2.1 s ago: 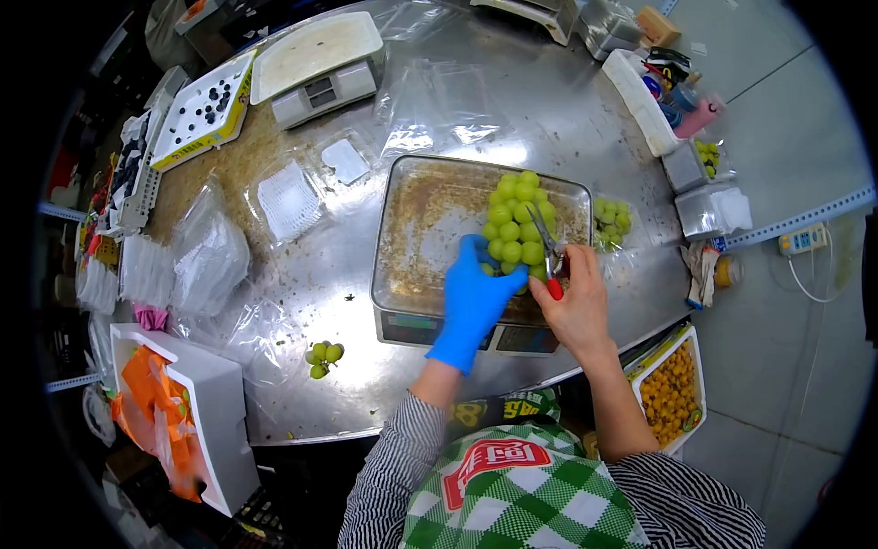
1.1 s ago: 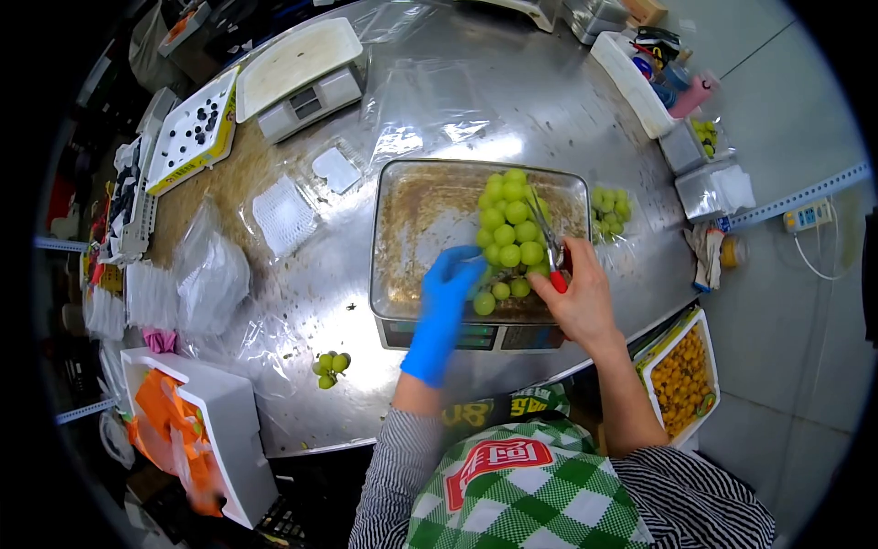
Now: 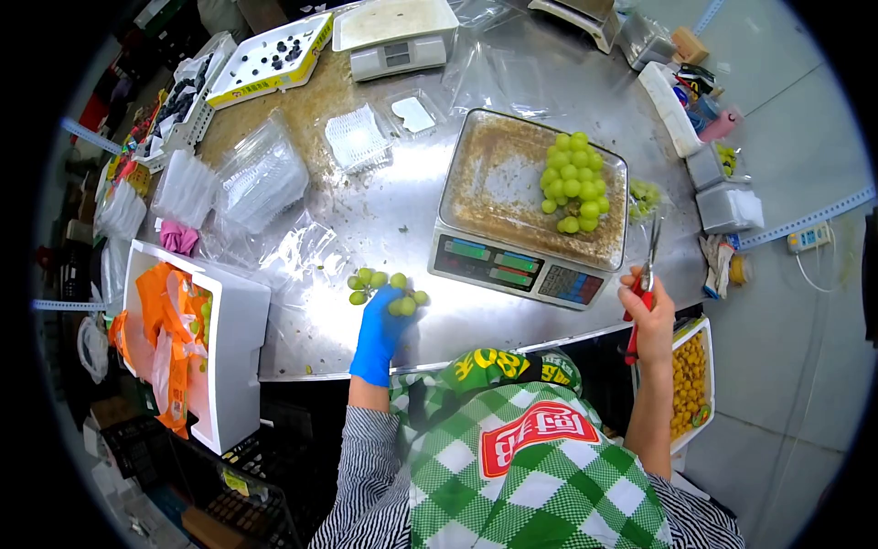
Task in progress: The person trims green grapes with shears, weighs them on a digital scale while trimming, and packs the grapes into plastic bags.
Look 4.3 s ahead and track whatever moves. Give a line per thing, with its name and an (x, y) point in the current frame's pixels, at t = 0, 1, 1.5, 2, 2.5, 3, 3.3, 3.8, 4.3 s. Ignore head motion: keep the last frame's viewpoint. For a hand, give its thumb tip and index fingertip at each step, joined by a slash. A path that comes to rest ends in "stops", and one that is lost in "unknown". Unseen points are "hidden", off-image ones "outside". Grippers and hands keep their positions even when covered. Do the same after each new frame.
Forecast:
large bunch of green grapes: (575, 181) (575, 181) (575, 181) (574, 181) (592, 182) (534, 201) (529, 210) (539, 216) (489, 211)
red-handled shears: (648, 274) (587, 329) (637, 281) (617, 169) (626, 173) (579, 161) (576, 161) (522, 174) (482, 162)
left hand: (393, 289)/(401, 281) (394, 304)/(386, 290) (533, 216)/(528, 207) (548, 153)/(551, 160) (569, 145)/(570, 148) (498, 171)/(517, 174) (499, 192)/(508, 189) (505, 194)/(521, 186) (462, 198)/(460, 187)
right hand: (624, 290)/(631, 271) (567, 346)/(579, 327) (619, 295)/(620, 279) (604, 168)/(597, 172) (617, 161)/(593, 161) (574, 175)/(556, 173) (556, 187)/(566, 146) (547, 208)/(549, 161) (486, 203)/(485, 157)

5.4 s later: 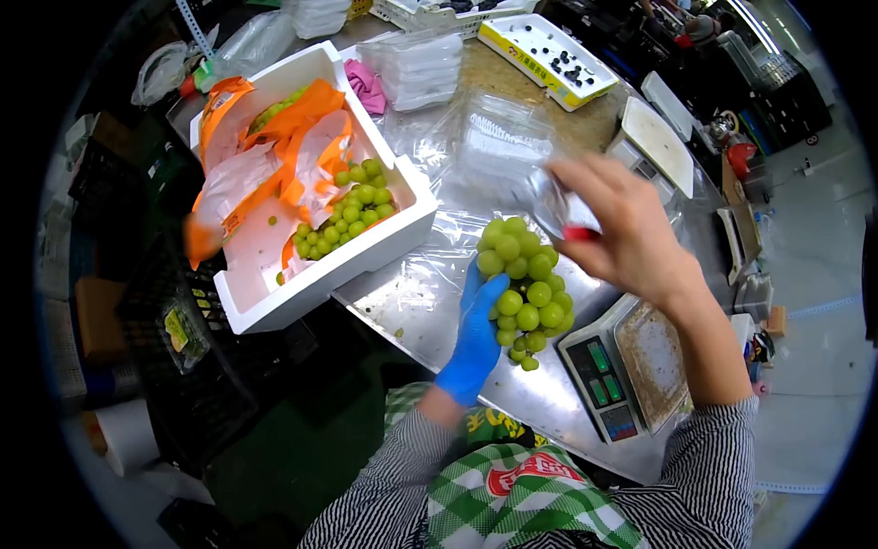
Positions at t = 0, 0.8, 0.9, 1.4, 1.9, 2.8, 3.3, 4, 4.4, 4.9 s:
large bunch of green grapes: (524, 288) (630, 333) (637, 341) (644, 335) (640, 327) (645, 333) (669, 356) (688, 376) (683, 394) (682, 421)
red-handled shears: (551, 206) (685, 354) (685, 362) (683, 362) (684, 348) (738, 354) (714, 359) (706, 375) (698, 399) (673, 446)
left hand: (501, 278)/(501, 248) (627, 337)/(611, 293) (633, 345)/(619, 302) (645, 345)/(621, 302) (639, 334)/(615, 295) (622, 301)/(650, 302) (649, 322)/(654, 326) (695, 359)/(680, 344) (702, 394)/(693, 364) (725, 401)/(711, 389)
right hand: (567, 234)/(555, 172) (712, 359)/(716, 352) (711, 367)/(715, 362) (701, 396)/(711, 384) (704, 366)/(707, 361) (733, 382)/(743, 346) (707, 369)/(696, 356) (704, 390)/(693, 364) (701, 409)/(690, 378) (679, 416)/(668, 401)

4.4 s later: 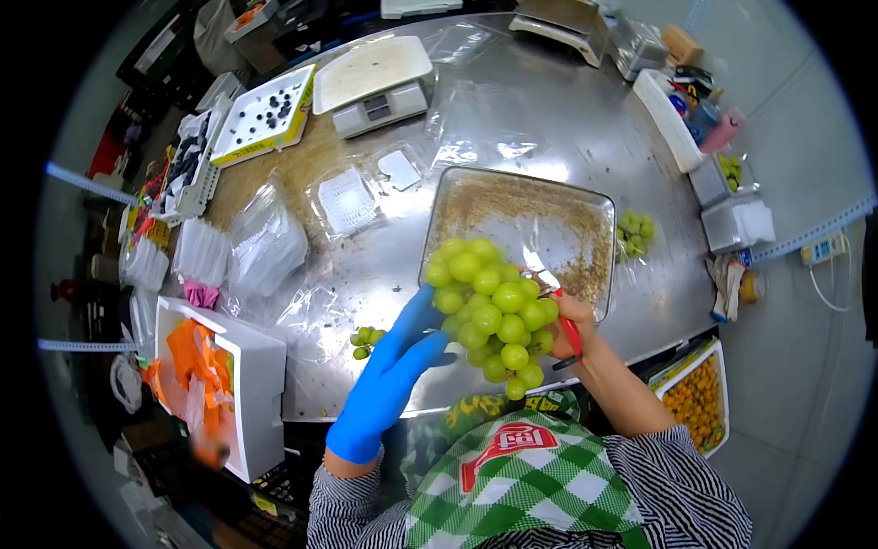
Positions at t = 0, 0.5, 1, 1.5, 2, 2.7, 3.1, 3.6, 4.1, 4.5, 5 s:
large bunch of green grapes: (494, 310) (482, 364) (496, 329) (509, 260) (532, 243) (517, 233) (492, 227) (484, 224) (484, 239) stops
red-handled shears: (546, 285) (556, 369) (567, 357) (588, 265) (572, 223) (565, 223) (556, 216) (599, 257) (664, 313) (674, 337) (630, 321)
left hand: (437, 336)/(433, 291) (481, 318)/(508, 284) (460, 286)/(486, 285) (457, 254)/(487, 248) (462, 238)/(492, 225) (480, 228)/(502, 224) (461, 224)/(493, 216) (475, 233)/(487, 220) (443, 270)/(475, 253) (432, 327)/(479, 313) (310, 413)/(324, 391)
right hand: (555, 297)/(509, 272) (534, 328)/(486, 330) (564, 318)/(512, 326) (592, 275)/(573, 248) (577, 228)/(550, 215) (559, 220)/(551, 213) (547, 220)/(540, 217) (586, 260)/(577, 251) (657, 318)/(640, 295) (660, 330)/(662, 319) (642, 300)/(662, 295)

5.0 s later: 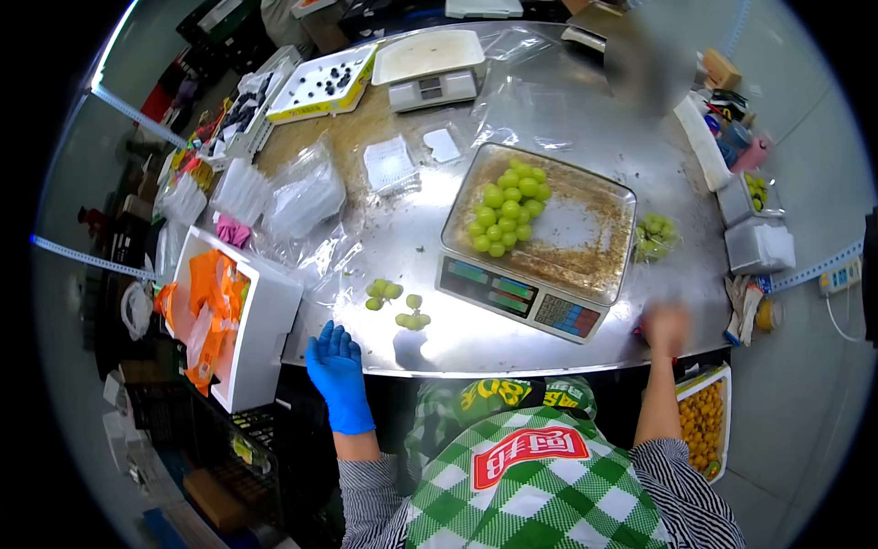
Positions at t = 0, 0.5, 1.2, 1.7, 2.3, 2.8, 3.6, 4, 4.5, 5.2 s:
red-handled shears: (642, 327) (652, 323) (668, 318) stops
clear plastic bag: (331, 265) (331, 265) (331, 265) (308, 252) (295, 209) (297, 283) (326, 339) (323, 320) (341, 300) (303, 236)
left hand: (310, 338)/(329, 322) (330, 336)/(341, 327) (294, 295)/(303, 293) (307, 264)/(301, 252) (285, 251)/(287, 239) (271, 271)/(279, 254) (296, 330)/(299, 320) (311, 338)/(303, 325) (300, 312)/(284, 308) (302, 216)/(304, 207)
right hand: (657, 309)/(677, 308) (560, 247)/(565, 219) (188, 281)/(176, 270) (323, 245)/(337, 248) (314, 217)/(311, 218) (320, 306)/(333, 300) (330, 360)/(328, 297) (317, 335)/(322, 325) (334, 288)/(335, 280) (619, 289)/(624, 287)

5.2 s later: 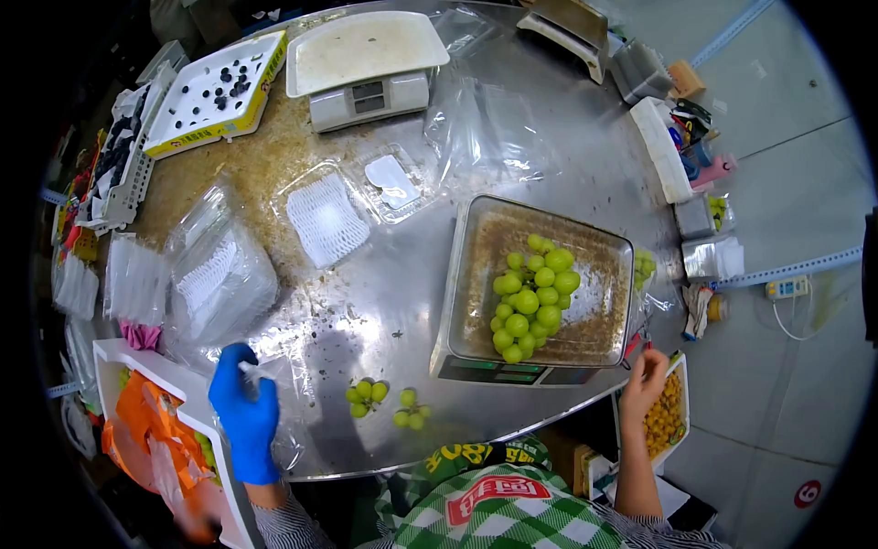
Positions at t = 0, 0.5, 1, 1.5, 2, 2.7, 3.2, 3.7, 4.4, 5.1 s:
red-handled shears: (639, 338) (644, 337) (639, 346) (685, 261) (605, 232) (586, 227) (646, 214) (726, 304) (677, 362) (641, 338)
clear plastic bag: (274, 405) (363, 293) (459, 254) (452, 258) (443, 272) (445, 287) (401, 252) (252, 416) (200, 522) (344, 450)
single green grape: hidden hidden hidden hidden hidden (537, 236) (480, 197) (264, 313) hidden hidden
left hand: (258, 377)/(254, 361) (442, 248)/(447, 230) (532, 241)/(542, 228) (531, 240)/(536, 228) (527, 239)/(532, 232) (527, 241)/(531, 232) (475, 205)/(478, 193) (267, 322)/(264, 302) (142, 486)/(132, 481) (278, 473)/(257, 440)
right hand: (635, 361)/(640, 358) (628, 349)/(654, 335) (626, 359)/(650, 348) (684, 293)/(675, 268) (647, 232)/(618, 223) (633, 225)/(602, 206) (685, 232)/(650, 196) (727, 339)/(727, 306) (672, 367)/(669, 364) (644, 344)/(660, 346)

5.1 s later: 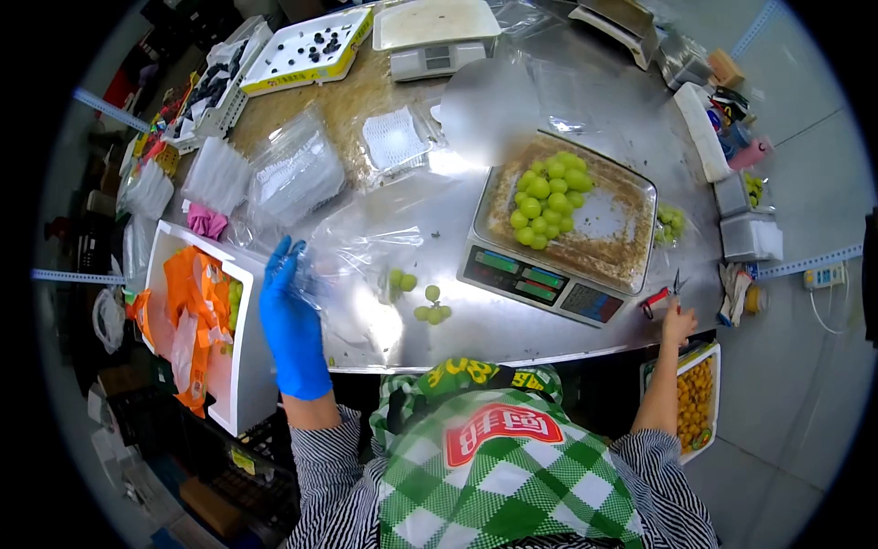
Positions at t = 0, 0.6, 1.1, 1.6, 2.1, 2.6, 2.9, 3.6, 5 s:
large bunch of green grapes: (549, 199) (549, 199) (549, 199) (549, 199) (549, 199) (549, 199) (549, 199) (551, 197) (524, 263)
clear plastic bag: (354, 261) (410, 283) (376, 256) (375, 286) (375, 271) (384, 250) (392, 255) (372, 192) (322, 104)
left hand: (289, 260)/(286, 238) (347, 281)/(348, 259) (344, 312)/(312, 271) (304, 310)/(311, 299) (277, 335)/(270, 318) (366, 309)/(343, 279) (352, 290)/(340, 271) (453, 167)/(481, 167) (409, 107)/(466, 116)
right hand: (674, 297)/(692, 308) (437, 290)/(432, 292) (405, 307)/(400, 293) (453, 277)/(440, 275) (407, 287)/(421, 289) (411, 275)/(426, 270) (416, 274)/(433, 270) (532, 188)/(600, 172) (582, 217)/(511, 208)

